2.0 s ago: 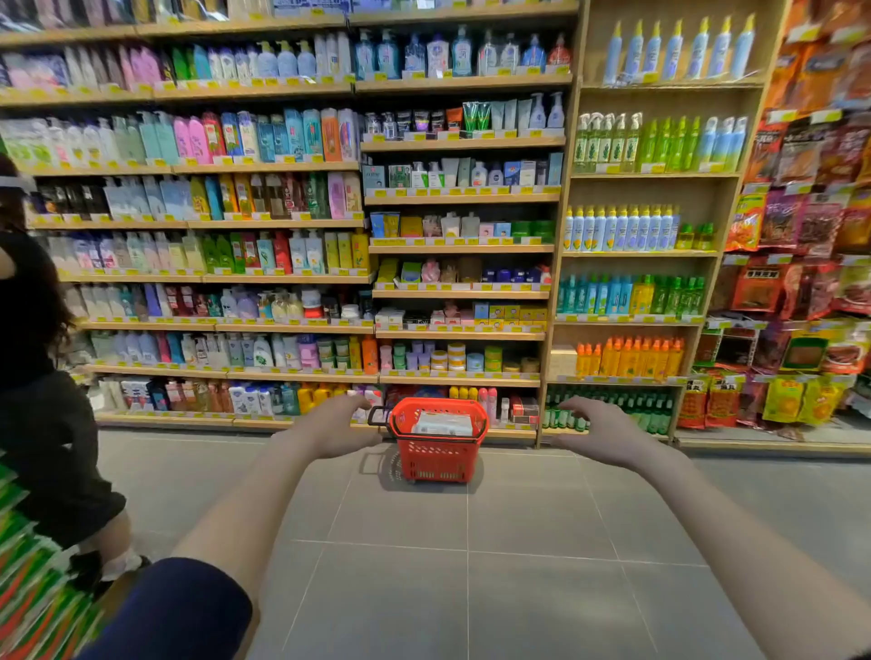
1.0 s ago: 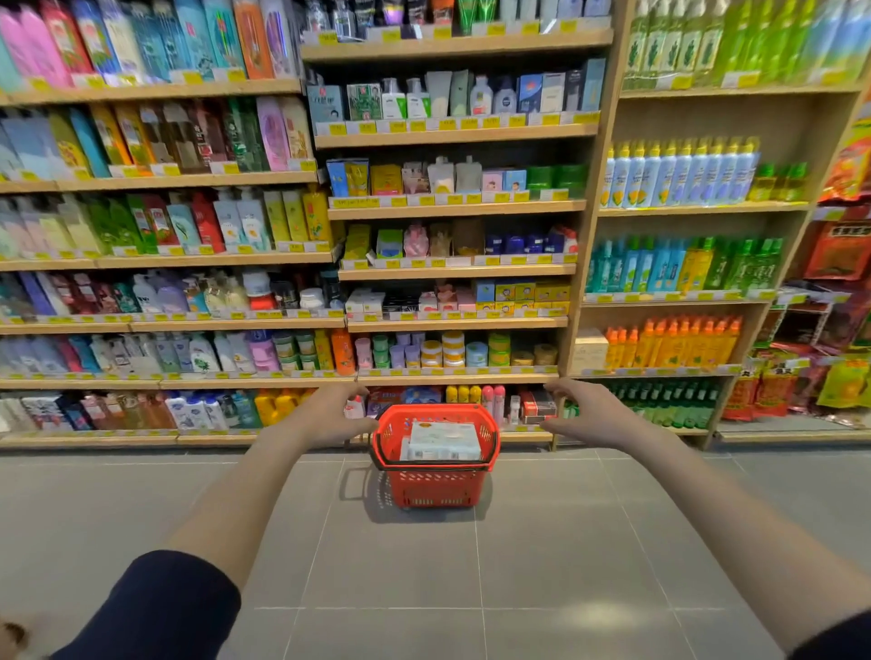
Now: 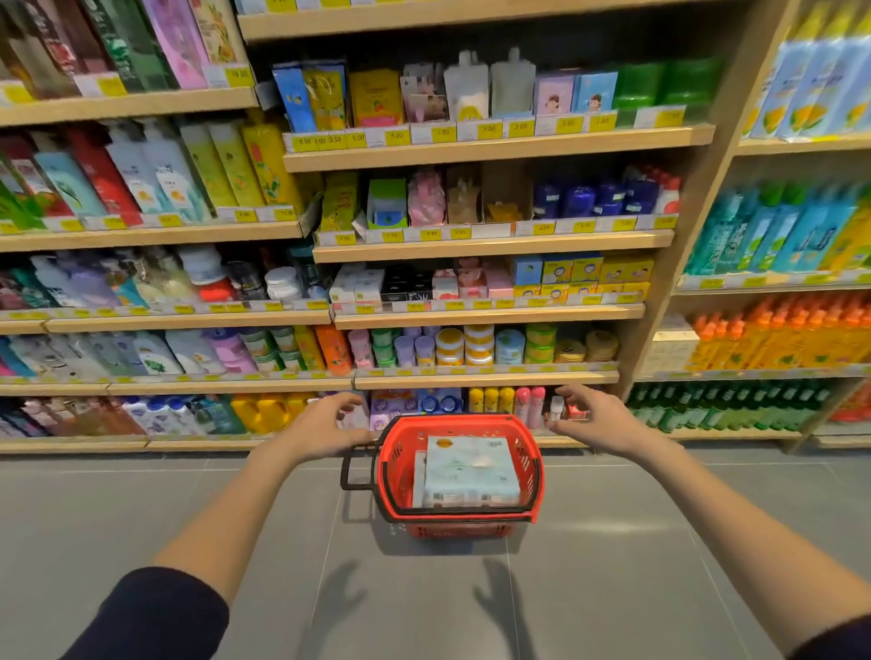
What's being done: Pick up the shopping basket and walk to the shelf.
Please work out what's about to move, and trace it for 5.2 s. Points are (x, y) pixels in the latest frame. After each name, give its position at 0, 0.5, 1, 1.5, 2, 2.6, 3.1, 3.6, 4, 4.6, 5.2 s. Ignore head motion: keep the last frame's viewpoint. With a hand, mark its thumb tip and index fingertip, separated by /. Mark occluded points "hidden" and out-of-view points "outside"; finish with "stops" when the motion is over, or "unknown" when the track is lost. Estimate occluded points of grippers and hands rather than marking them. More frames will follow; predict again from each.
red shopping basket: (459, 472) (459, 472) (459, 472) (457, 486) (460, 506) (456, 486) (438, 423) (347, 361) (227, 336) outside outside
blue tissue pack: (471, 468) (471, 468) (471, 468) (470, 468) (473, 485) (467, 463) (446, 392) (356, 327) (238, 301) outside outside
blue tissue pack: (419, 478) (419, 478) (419, 478) (420, 473) (416, 486) (408, 471) (373, 418) hidden hidden hidden hidden
left hand: (380, 436)/(363, 406) (402, 402)/(388, 385) (409, 435)/(400, 426) (401, 463)/(390, 453) (393, 477)/(387, 452) (384, 450)/(374, 431) (346, 379)/(328, 376) (220, 343)/(199, 343) (65, 322)/(32, 329) outside outside
right hand: (546, 424)/(555, 389) (532, 392)/(537, 372) (532, 415)/(537, 402) (518, 451)/(528, 441) (523, 465)/(529, 442) (517, 435)/(524, 416) (499, 349)/(502, 330) (407, 268)/(409, 252) (293, 243)/(294, 227) (73, 196)/(67, 180) outside

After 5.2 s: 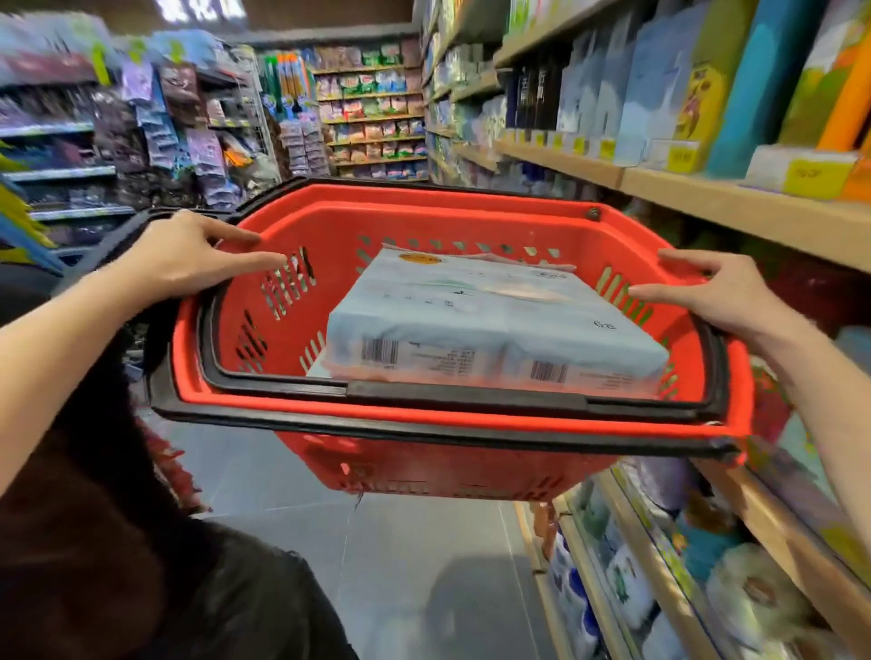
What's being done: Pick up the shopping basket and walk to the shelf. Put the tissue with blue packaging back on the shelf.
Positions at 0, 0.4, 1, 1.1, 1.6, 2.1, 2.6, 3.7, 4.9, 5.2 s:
red shopping basket: (456, 340) (457, 281) (401, 261) (393, 260) (375, 251) (341, 239) (338, 226) (366, 215) (412, 259) (422, 280)
blue tissue pack: (490, 310) (480, 255) (418, 242) (408, 242) (383, 236) (348, 227) (345, 216) (372, 211) (416, 258) (424, 280)
blue tissue pack: hidden hidden hidden hidden hidden hidden hidden hidden (413, 232) (423, 253)
left hand: (291, 252)/(269, 236) (347, 205)/(324, 203) (322, 210)/(310, 212) (318, 214)/(305, 216) (314, 224)/(301, 227) (291, 214)/(281, 217) (300, 202)/(292, 206) (353, 197)/(354, 196) (415, 250)/(422, 251) (424, 268)/(430, 271)
right hand: (627, 285)/(650, 250) (585, 235)/(604, 209) (484, 226)/(502, 211) (475, 227)/(489, 213) (430, 223)/(437, 212) (388, 216)/(394, 211) (383, 208)/(387, 206) (396, 214)/(405, 214) (421, 266)/(431, 268) (428, 291)/(438, 293)

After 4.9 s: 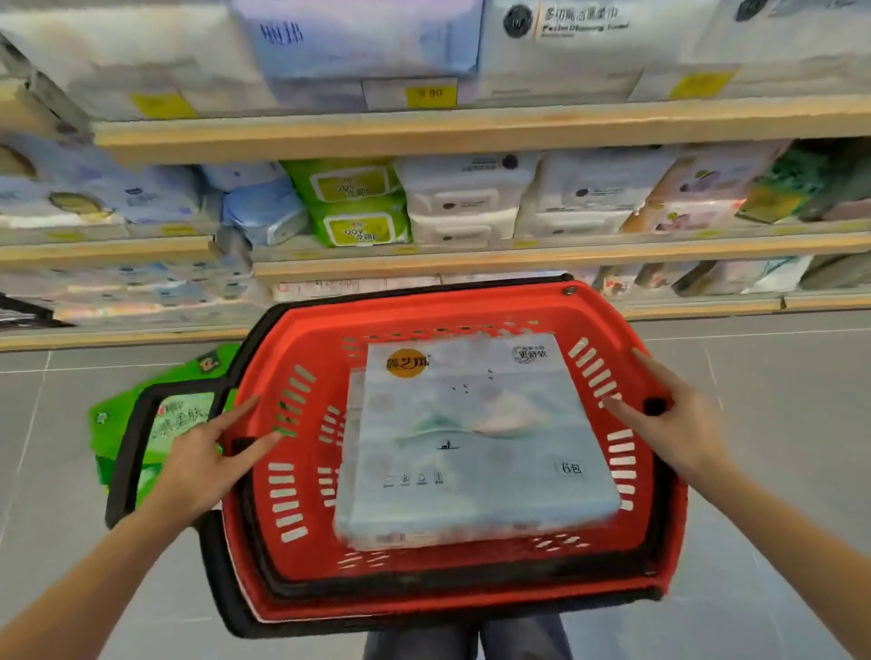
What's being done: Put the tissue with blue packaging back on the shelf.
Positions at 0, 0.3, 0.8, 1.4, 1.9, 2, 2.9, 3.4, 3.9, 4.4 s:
red shopping basket: (452, 456) (458, 415) (464, 391) (469, 390) (469, 390) (469, 390) (469, 390) (469, 390) hidden hidden
blue tissue pack: (476, 433) (476, 403) (483, 383) (485, 383) (486, 388) (486, 388) (462, 356) hidden hidden hidden
blue tissue pack: (350, 442) (402, 389) (421, 360) (430, 350) (430, 350) (430, 350) (430, 350) (430, 350) hidden hidden
left hand: (282, 442)/(264, 398) (347, 400)/(321, 376) (363, 385)/(340, 364) (421, 393)/(408, 363) (455, 411)/(429, 361) (452, 414)/(429, 361) (410, 393)/(372, 309) unknown
right hand: (607, 400)/(632, 347) (572, 389)/(589, 349) (563, 373)/(585, 340) (549, 391)/(561, 365) (521, 405)/(531, 360) (520, 405)/(532, 358) (518, 382)/(548, 303) (615, 386)/outside unknown

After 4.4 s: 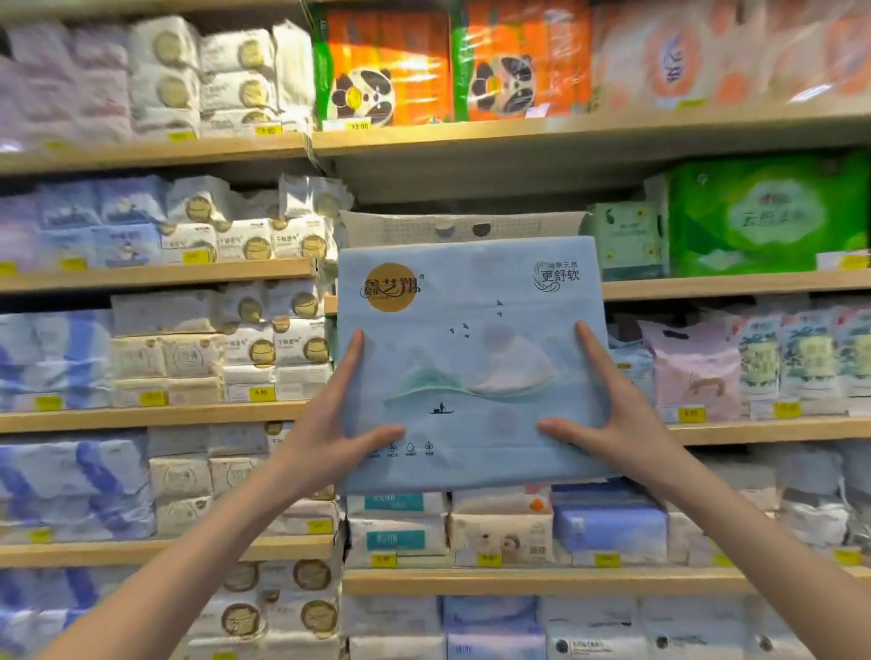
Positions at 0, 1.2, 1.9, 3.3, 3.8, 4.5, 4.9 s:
blue tissue pack: (472, 365) (452, 251) (393, 188) (408, 240) stops
left hand: (410, 426)/(361, 323) (411, 300)/(377, 232) (359, 235)/(318, 178) (384, 266)/(357, 216) (384, 269)/(357, 224) stops
right hand: (538, 425)/(575, 320) (491, 298)/(525, 228) (429, 234)/(463, 168) (449, 271)/(455, 211) (455, 274)/(455, 219) (458, 267)/(452, 221) (462, 269)/(456, 218)

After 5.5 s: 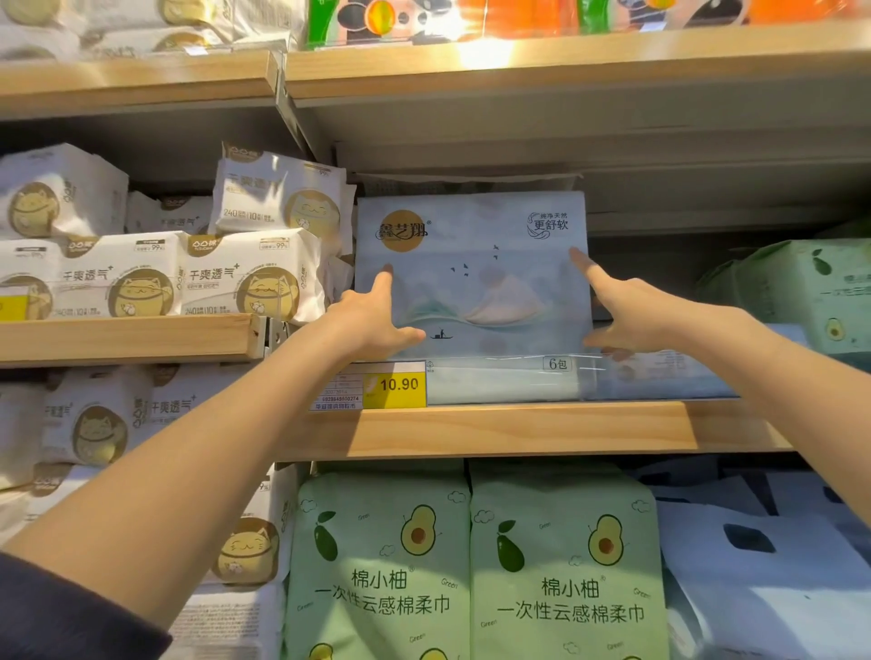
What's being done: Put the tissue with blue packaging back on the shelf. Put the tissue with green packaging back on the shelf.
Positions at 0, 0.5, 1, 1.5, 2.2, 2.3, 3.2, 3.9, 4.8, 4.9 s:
left hand: (424, 325)/(385, 262) (425, 310)/(395, 270) (524, 501)/(463, 407) unknown
right hand: (588, 337)/(573, 243) (574, 320)/(580, 284) (843, 485)/(785, 384) unknown

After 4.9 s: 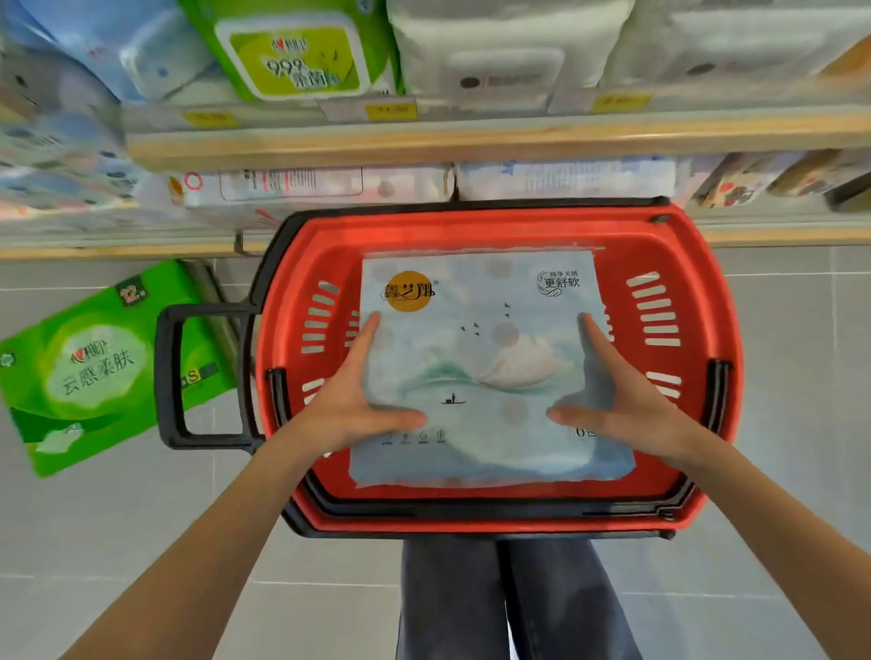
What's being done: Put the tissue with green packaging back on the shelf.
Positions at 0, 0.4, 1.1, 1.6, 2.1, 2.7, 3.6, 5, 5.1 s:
blue tissue pack: (487, 367) (530, 378) hidden hidden hidden hidden hidden hidden hidden
left hand: (430, 421)/(380, 310) (451, 473)/(365, 300) unknown
right hand: (547, 416)/(579, 310) (630, 453)/(665, 300) unknown

